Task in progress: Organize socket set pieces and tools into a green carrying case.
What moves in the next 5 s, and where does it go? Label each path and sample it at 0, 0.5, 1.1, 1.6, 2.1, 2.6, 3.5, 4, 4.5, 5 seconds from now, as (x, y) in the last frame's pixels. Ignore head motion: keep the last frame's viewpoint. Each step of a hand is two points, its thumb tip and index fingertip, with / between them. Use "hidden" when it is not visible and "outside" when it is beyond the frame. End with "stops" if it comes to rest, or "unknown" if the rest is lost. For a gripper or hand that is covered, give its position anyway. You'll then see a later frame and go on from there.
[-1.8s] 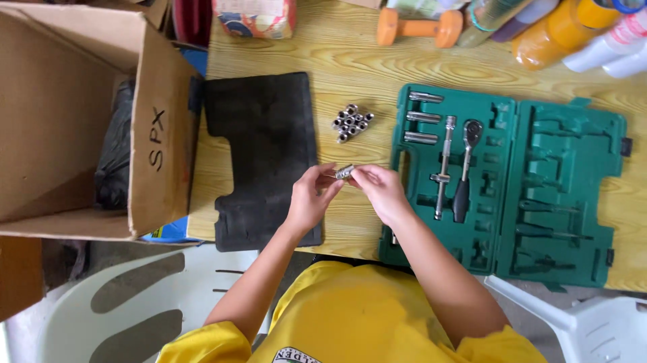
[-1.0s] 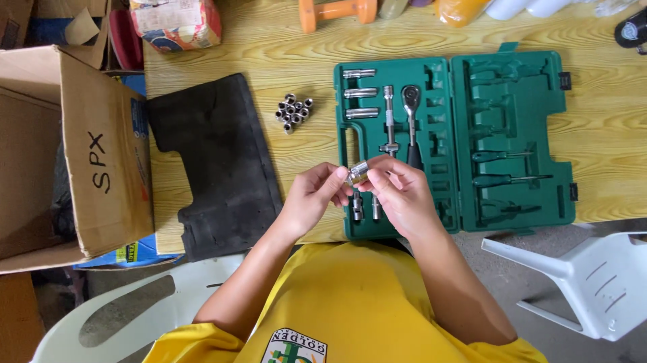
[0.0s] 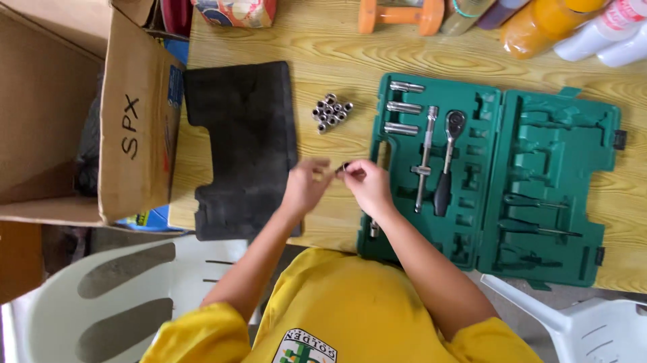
medium chrome socket: (344, 168) (335, 140) (334, 146) (333, 152) stops
wide chrome socket: hidden hidden (361, 115) (402, 209) (496, 334) outside (526, 343) (437, 260) (423, 255) (419, 252)
left hand: (331, 176)/(325, 162) (325, 101)/(322, 102) (349, 117)/(357, 110) (392, 221)/(405, 199) (485, 343)/(512, 318) outside (522, 353)/(520, 317) (443, 278)/(437, 255) (428, 271)/(421, 262) (427, 276)/(420, 261)
right hand: (341, 174)/(347, 173) (333, 148)/(336, 138) (359, 131)/(372, 101) (421, 203)/(410, 215) (484, 341)/(511, 328) outside (537, 354)/(542, 351) (439, 259)/(437, 253) (426, 247)/(422, 244) (418, 242)/(416, 237)

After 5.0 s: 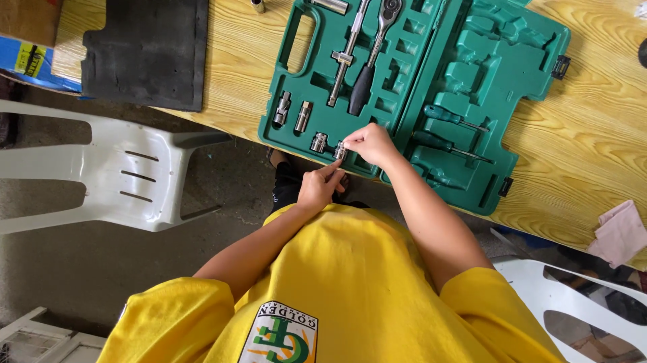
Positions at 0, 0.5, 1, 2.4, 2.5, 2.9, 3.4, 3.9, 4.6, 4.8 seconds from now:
medium chrome socket: (259, 5) (259, 5) (259, 5) (259, 5) (259, 5) outside outside outside (352, 114) (395, 134)
left hand: (342, 173)/(341, 161) (337, 173)/(333, 156) (332, 173)/(330, 153) (330, 192)/(339, 167) (310, 154)/(313, 133) (244, 56)/(243, 47) outside outside (343, 161)/(333, 109) (388, 170)/(376, 130)
right hand: (346, 145)/(346, 141) (350, 149)/(350, 142) (347, 157)/(345, 143) (357, 174)/(361, 175) (321, 139)/(325, 139) (256, 9)/outside outside outside (390, 109)/(395, 107) (419, 139)/(425, 138)

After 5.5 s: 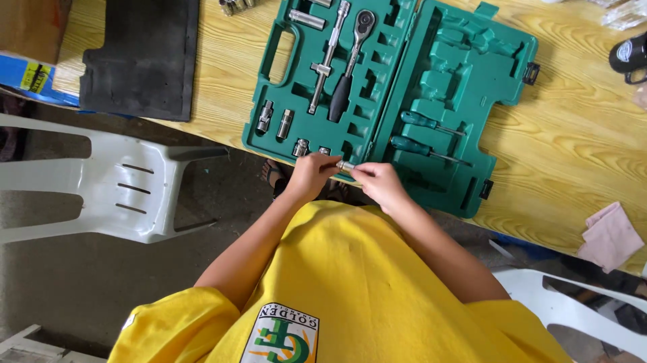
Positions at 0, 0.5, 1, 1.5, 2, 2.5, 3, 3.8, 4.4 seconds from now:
left hand: (337, 172)/(339, 156) (339, 168)/(330, 168) (335, 166)/(332, 164) (338, 162)/(335, 161) (339, 169)/(338, 167) (330, 167)/(330, 158) (237, 85)/(234, 78) (208, 21)/(208, 20) outside
right hand: (351, 171)/(350, 174) (352, 172)/(353, 171) (353, 171)/(356, 171) (351, 175)/(359, 172) (353, 175)/(358, 170) (338, 164)/(341, 160) (243, 67)/(244, 63) (234, 1)/outside outside

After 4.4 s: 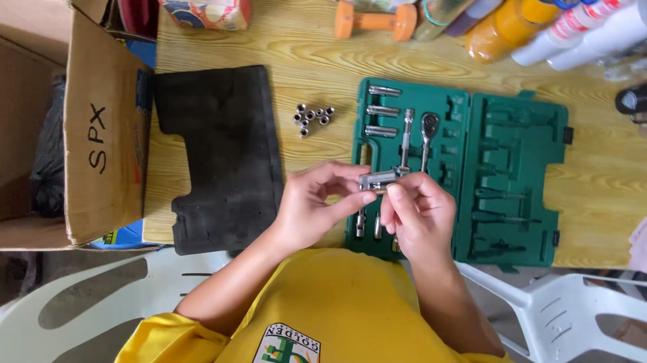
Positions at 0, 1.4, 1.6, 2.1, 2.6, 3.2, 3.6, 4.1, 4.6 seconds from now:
chrome socket: (378, 180) (498, 253) (460, 246) (439, 244) (441, 246) (446, 249) hidden hidden hidden
left hand: (367, 199)/(368, 172) (483, 252)/(474, 248) (450, 244)/(443, 240) (430, 242)/(424, 243) (432, 242)/(425, 245) (436, 245)/(426, 244) (433, 256)/(430, 246) (327, 188)/(322, 177) (313, 163)/(309, 153)
right hand: (397, 188)/(394, 189) (503, 259)/(496, 257) (464, 246)/(457, 247) (443, 243)/(436, 244) (443, 245)/(442, 250) (452, 251)/(453, 247) (435, 242)/(437, 240) (347, 151)/(348, 145) (319, 125)/(321, 112)

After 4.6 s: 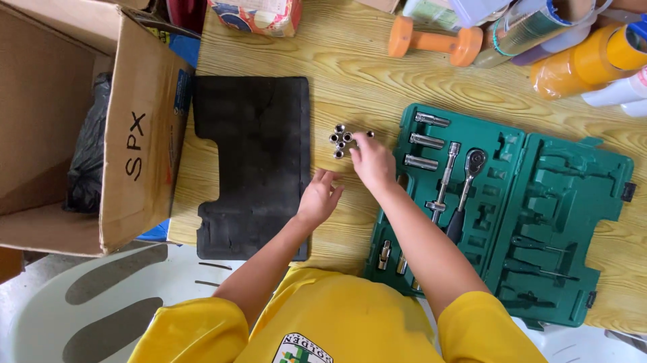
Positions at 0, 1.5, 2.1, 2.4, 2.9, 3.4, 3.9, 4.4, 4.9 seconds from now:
chrome socket: hidden (471, 307) (557, 321) (533, 305) (472, 273) (469, 266) (473, 268) (476, 271) (478, 271)
left hand: (342, 186)/(340, 175) (452, 324)/(455, 313) (556, 334)/(550, 326) (522, 312)/(515, 304) (467, 275)/(459, 269) (464, 268)/(456, 266) (465, 268)/(458, 265) (467, 273)/(461, 270) (409, 252)/(403, 246)
right hand: (354, 149)/(358, 136) (474, 318)/(475, 306) (561, 319)/(553, 322) (541, 311)/(535, 309) (475, 279)/(471, 274) (475, 268)/(473, 270) (476, 269)/(480, 275) (479, 275)/(482, 279) (421, 252)/(424, 251)

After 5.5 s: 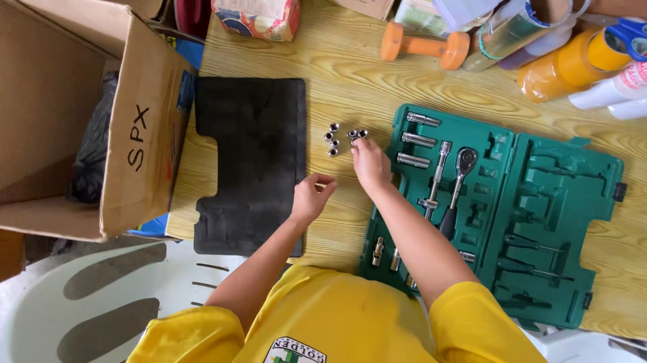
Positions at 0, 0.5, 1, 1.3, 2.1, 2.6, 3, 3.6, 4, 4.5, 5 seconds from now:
slim chrome socket: (355, 141) (369, 163) (395, 206) (400, 228) (385, 225) (345, 157) (346, 159) (347, 163) stops
small chrome socket: (333, 151) (333, 151) (333, 151) (333, 151) (333, 151) (333, 151) (330, 152) (367, 178) (390, 232) (354, 212) (327, 166)
left hand: (333, 183)/(330, 179) (356, 172)/(356, 158) (375, 207)/(383, 207) (380, 250)/(387, 233) (375, 247)/(380, 231) (330, 192)/(320, 178) (330, 180)/(321, 166) (349, 186)/(352, 162) (373, 248)/(380, 222) (351, 223)/(353, 206) (328, 170)/(327, 159)
right hand: (353, 148)/(355, 141) (378, 168)/(375, 167) (406, 222)/(404, 217) (412, 249)/(410, 243) (394, 244)/(391, 239) (342, 161)/(343, 162) (332, 159)/(335, 155) (375, 188)/(378, 182) (403, 244)/(420, 232) (350, 215)/(363, 205) (353, 136)/(358, 113)

